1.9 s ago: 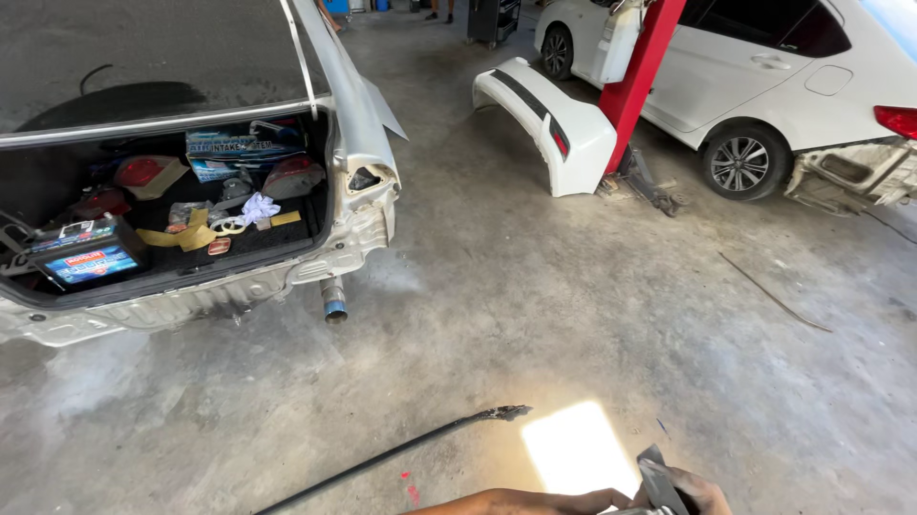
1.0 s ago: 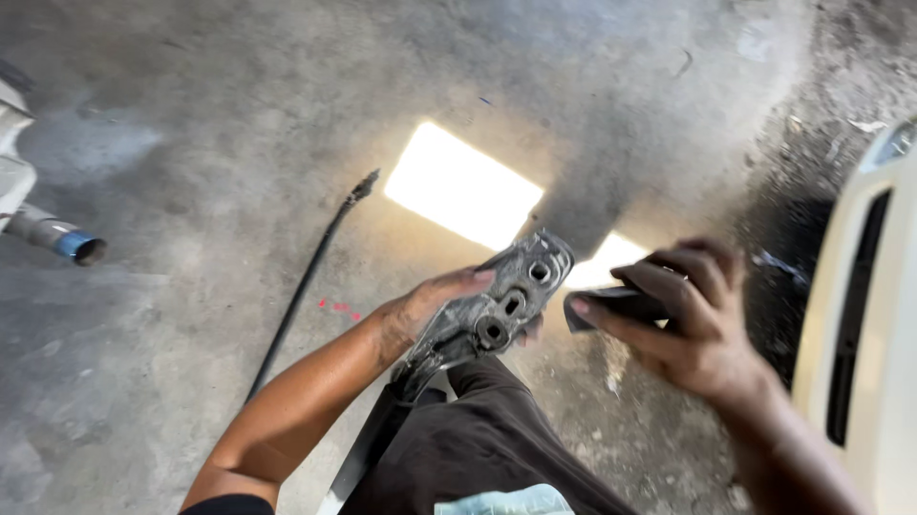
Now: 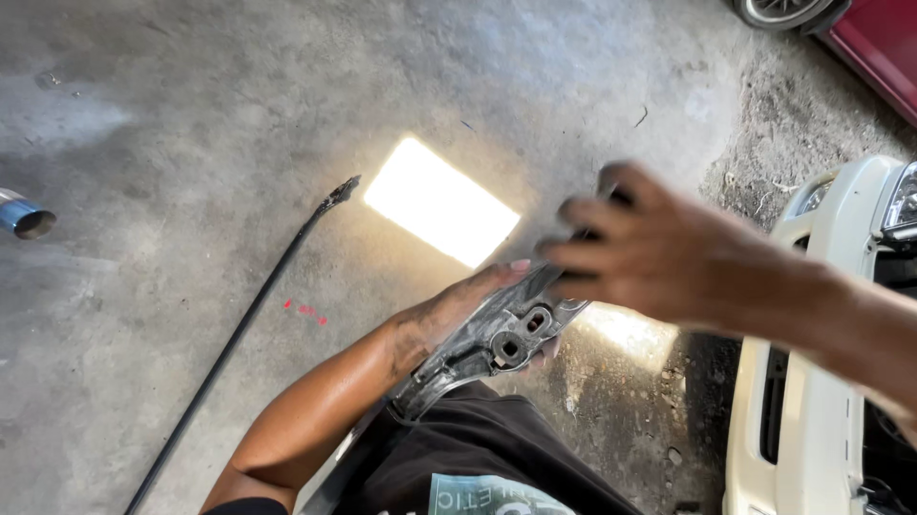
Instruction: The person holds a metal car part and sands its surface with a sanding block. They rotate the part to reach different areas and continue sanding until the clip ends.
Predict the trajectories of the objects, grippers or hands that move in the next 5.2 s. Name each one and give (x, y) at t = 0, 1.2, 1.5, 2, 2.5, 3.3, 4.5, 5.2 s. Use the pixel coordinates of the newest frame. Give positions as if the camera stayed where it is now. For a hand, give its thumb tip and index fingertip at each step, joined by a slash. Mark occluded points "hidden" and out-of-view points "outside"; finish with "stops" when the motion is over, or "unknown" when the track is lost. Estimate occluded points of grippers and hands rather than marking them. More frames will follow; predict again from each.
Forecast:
long metal roof rail with end bracket: (476, 348) (471, 444) (474, 462) (484, 460) (478, 456) (460, 447) (490, 326) (494, 225)
dark gray sanding block: (602, 217) (588, 351) (598, 359) (587, 383) (578, 384) (559, 370) (533, 241) (501, 217)
left hand: (516, 259)/(560, 296) (516, 426)/(530, 315) (519, 429)/(530, 324) (532, 433)/(540, 338) (515, 424)/(536, 338) (499, 419)/(518, 332) (522, 288)/(528, 234) (485, 248)/(496, 208)
right hand: (625, 250)/(562, 259) (564, 377)/(556, 345) (578, 375)/(572, 348) (559, 386)/(561, 362) (550, 384)/(554, 359) (584, 388)/(535, 368) (532, 252)/(511, 237) (479, 215)/(461, 199)

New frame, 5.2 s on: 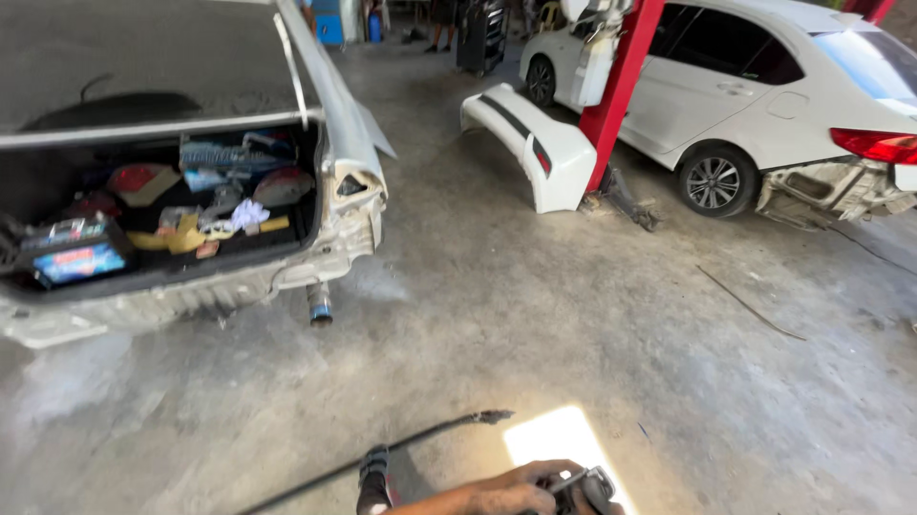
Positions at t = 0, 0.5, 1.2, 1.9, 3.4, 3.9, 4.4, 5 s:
long metal roof rail with end bracket: (570, 489) (579, 498) outside outside hidden hidden outside outside
dark gray sanding block: (587, 496) (606, 503) outside outside hidden hidden hidden hidden
left hand: (548, 499)/(583, 480) (559, 514)/(598, 487) outside/(586, 503) outside unknown
right hand: (567, 479)/(559, 455) (573, 485)/(567, 463) outside outside unknown

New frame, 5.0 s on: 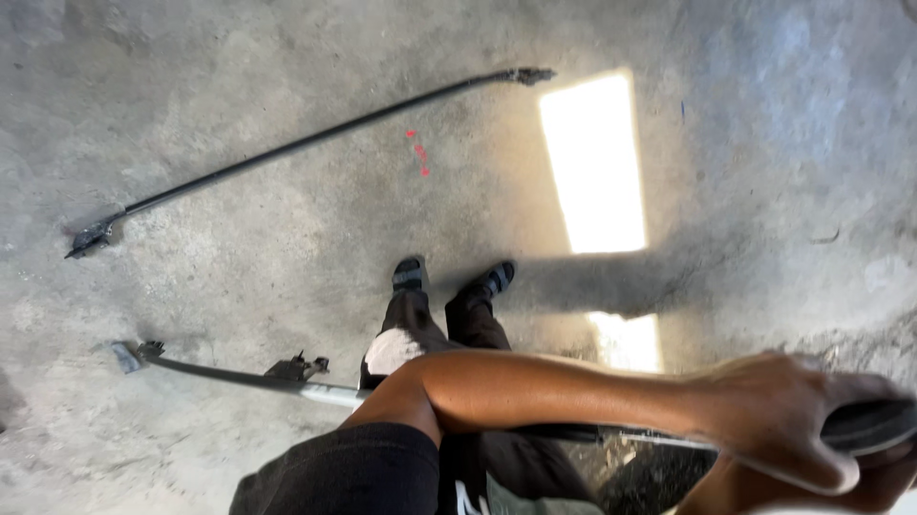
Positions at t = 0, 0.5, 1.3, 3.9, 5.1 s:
long metal roof rail with end bracket: (530, 431) (563, 434) (614, 452) hidden (585, 372)
dark gray sanding block: hidden hidden (884, 470) hidden (895, 350)
left hand: (833, 480)/(894, 406) (854, 490)/outside (839, 501)/outside unknown
right hand: (843, 441)/(853, 435) (864, 461)/(872, 454) (854, 432)/(875, 423) (811, 254)/(835, 251) (817, 345)/(841, 340)

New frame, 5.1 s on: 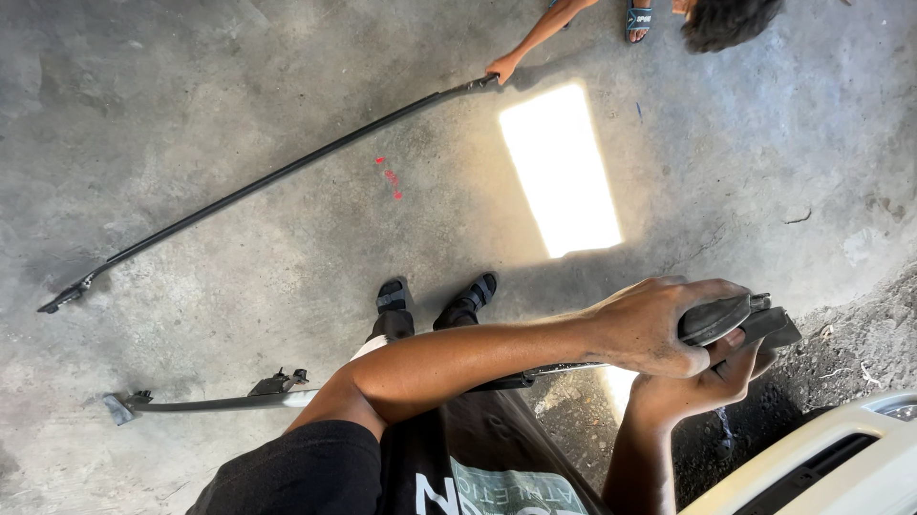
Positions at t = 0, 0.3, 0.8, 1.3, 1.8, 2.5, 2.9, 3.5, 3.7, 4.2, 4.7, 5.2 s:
long metal roof rail with end bracket: (502, 382) (503, 377) (525, 340) (547, 332) (596, 344) (545, 351) (549, 348) (554, 369) (575, 375) (568, 361) (539, 363) (586, 336)
dark gray sanding block: (767, 332) (761, 333) (768, 323) (755, 326) (750, 345) (699, 370) (667, 388) (643, 375) (628, 385) (654, 354) (685, 382) (680, 352)
left hand: (685, 361)/(746, 307) (678, 360)/(733, 302) (678, 335)/(722, 274) (674, 317)/(721, 280) (693, 342)/(732, 287) (619, 342)/(649, 300) (620, 344)/(660, 307) (625, 364)/(663, 314) (631, 373)/(674, 320) (637, 365)/(653, 313) (596, 364)/(631, 318) (579, 352)/(634, 309)
right hand: (703, 335)/(727, 327) (686, 331)/(725, 334) (718, 320)/(743, 296) (721, 322)/(751, 297) (701, 350)/(722, 324) (673, 395)/(667, 363) (645, 376)/(661, 354) (618, 371)/(638, 350) (623, 363)/(644, 342) (643, 386)/(638, 351) (673, 389)/(716, 376) (640, 333)/(669, 346)

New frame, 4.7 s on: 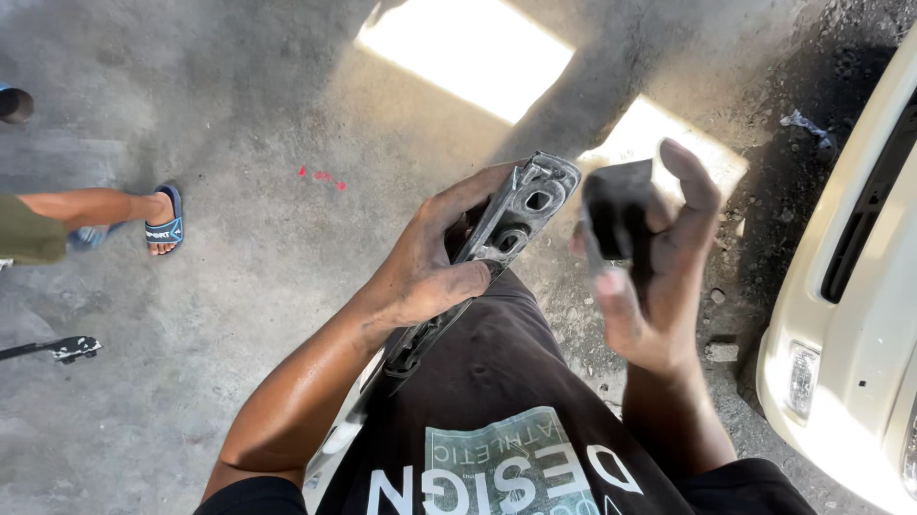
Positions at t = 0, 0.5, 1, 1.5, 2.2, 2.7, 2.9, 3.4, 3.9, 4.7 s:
long metal roof rail with end bracket: (430, 329) (475, 245) (473, 226) (480, 210) (476, 207) (476, 210) (483, 218) (470, 225) stops
dark gray sanding block: (619, 212) (615, 160) (569, 170) (566, 153) (560, 165) (551, 170) (563, 168) (555, 163) stops
left hand: (489, 282)/(522, 171) (479, 271)/(510, 160) (471, 264)/(493, 163) (489, 247)/(511, 139) (482, 240)/(497, 135) (483, 241)/(494, 132) (487, 245)/(499, 137) (473, 255)/(486, 149) (478, 255)/(484, 150) (483, 244)/(484, 143)
right hand: (603, 240)/(660, 166) (547, 180)/(597, 162) (521, 162)/(557, 159) (530, 149)/(561, 141) (527, 136)/(558, 138) (523, 144)/(553, 146) (528, 151)/(557, 142) (523, 147)/(561, 138) (527, 145)/(560, 139) (520, 135)/(546, 143)

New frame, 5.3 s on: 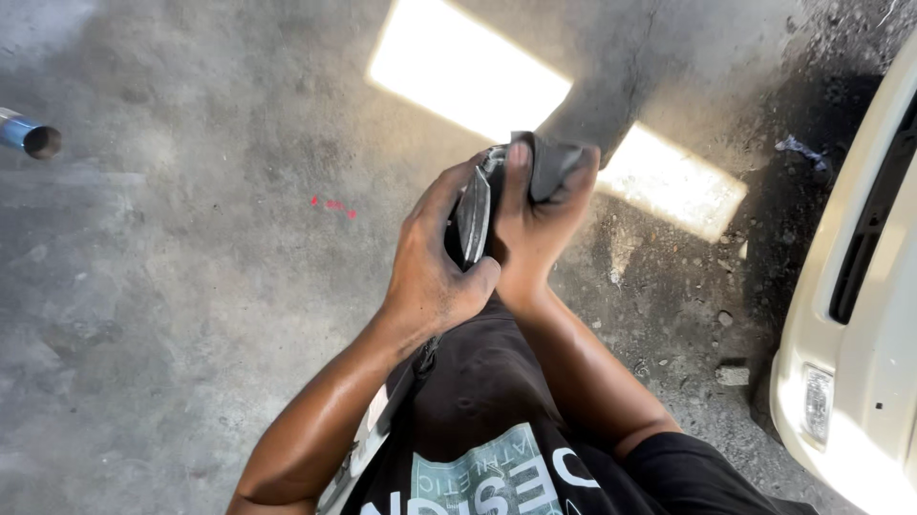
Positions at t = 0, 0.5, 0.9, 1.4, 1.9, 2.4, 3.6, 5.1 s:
long metal roof rail with end bracket: (470, 240) (472, 228) (451, 238) (449, 233) (443, 261) (451, 251) (450, 185) (530, 403)
dark gray sanding block: (550, 166) (550, 164) (519, 186) (517, 178) (570, 195) (537, 188) (571, 163) (699, 362)
left hand: (477, 262)/(479, 160) (477, 257)/(482, 154) (458, 261)/(459, 161) (458, 261)/(455, 158) (458, 285)/(479, 194) (462, 286)/(468, 186) (465, 222)/(398, 121) (594, 364)/(572, 300)
right hand: (516, 150)/(538, 149) (517, 150)/(549, 139) (489, 161)/(529, 148) (484, 139)/(515, 139) (540, 177)/(560, 184) (510, 171)/(534, 166) (604, 92)/(554, 117) (763, 353)/(676, 325)

